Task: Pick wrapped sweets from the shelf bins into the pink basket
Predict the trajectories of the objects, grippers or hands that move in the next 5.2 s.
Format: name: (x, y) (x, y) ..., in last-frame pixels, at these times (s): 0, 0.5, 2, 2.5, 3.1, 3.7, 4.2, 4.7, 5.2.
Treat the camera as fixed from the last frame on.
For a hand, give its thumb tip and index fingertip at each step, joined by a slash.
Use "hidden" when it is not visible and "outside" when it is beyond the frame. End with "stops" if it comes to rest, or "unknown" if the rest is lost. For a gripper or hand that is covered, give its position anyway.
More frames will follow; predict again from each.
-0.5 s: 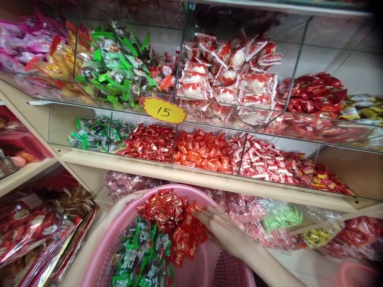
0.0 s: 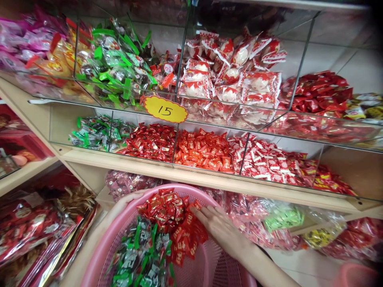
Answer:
orange-red wrapped sweet: hidden hidden hidden hidden hidden (207, 160) (207, 160) (210, 159) (190, 197)
right hand: (209, 219)/(189, 210) (210, 195)/(199, 192) (195, 200)/(192, 190) (197, 205)/(193, 198) (193, 195)/(191, 192) (207, 161)/(203, 158) (210, 162)/(207, 160) (213, 159)/(209, 159) (197, 189)/(195, 192)

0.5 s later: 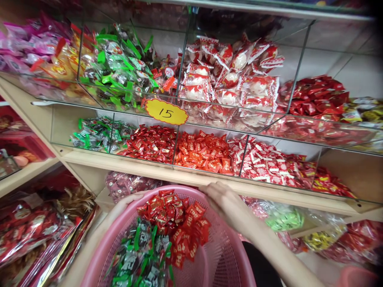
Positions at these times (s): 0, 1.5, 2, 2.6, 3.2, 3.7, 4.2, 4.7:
orange-red wrapped sweet: hidden hidden hidden hidden (207, 161) (207, 161) (211, 161) (191, 198)
right hand: (210, 197)/(199, 193) (196, 202)/(193, 192) (197, 206)/(194, 199) (193, 197)/(191, 193) (207, 162)/(203, 159) (210, 164)/(207, 162) (213, 161)/(209, 160) (197, 191)/(196, 194)

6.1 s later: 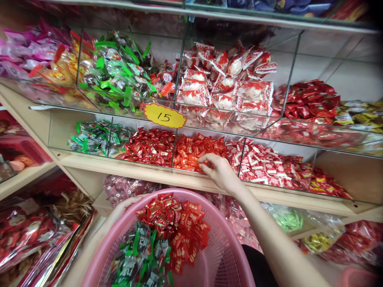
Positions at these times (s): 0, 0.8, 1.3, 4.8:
orange-red wrapped sweet: hidden (197, 158) (205, 160) hidden
right hand: (201, 166)/(197, 165) (197, 161)/(192, 155) (198, 163)/(196, 151) (204, 163)/(197, 162)

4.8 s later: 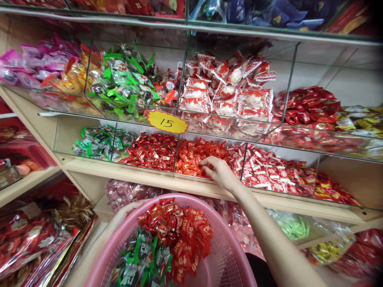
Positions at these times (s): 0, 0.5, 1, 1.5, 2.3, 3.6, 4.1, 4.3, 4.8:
orange-red wrapped sweet: hidden (202, 169) (202, 169) (201, 167) (196, 239) hidden hidden hidden hidden
orange-red wrapped sweet: hidden hidden hidden hidden hidden hidden (196, 160) (196, 162) (200, 226)
right hand: (206, 168)/(199, 167) (205, 172)/(199, 166) (204, 174)/(199, 170) (204, 170)/(203, 166) (205, 253)/(197, 253) (199, 194)/(197, 196) (192, 163)/(192, 159) (193, 162)/(194, 164) (198, 228)/(197, 228)

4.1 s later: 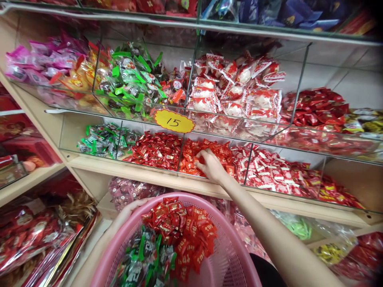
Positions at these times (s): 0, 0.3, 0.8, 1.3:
pink plastic basket: (176, 260) (176, 260) (175, 261) (174, 268)
orange-red wrapped sweet: (200, 159) (200, 161) (204, 224) (197, 231)
right hand: (196, 162)/(196, 158) (198, 162)/(199, 163) (203, 227)/(201, 226) (203, 237)/(199, 242)

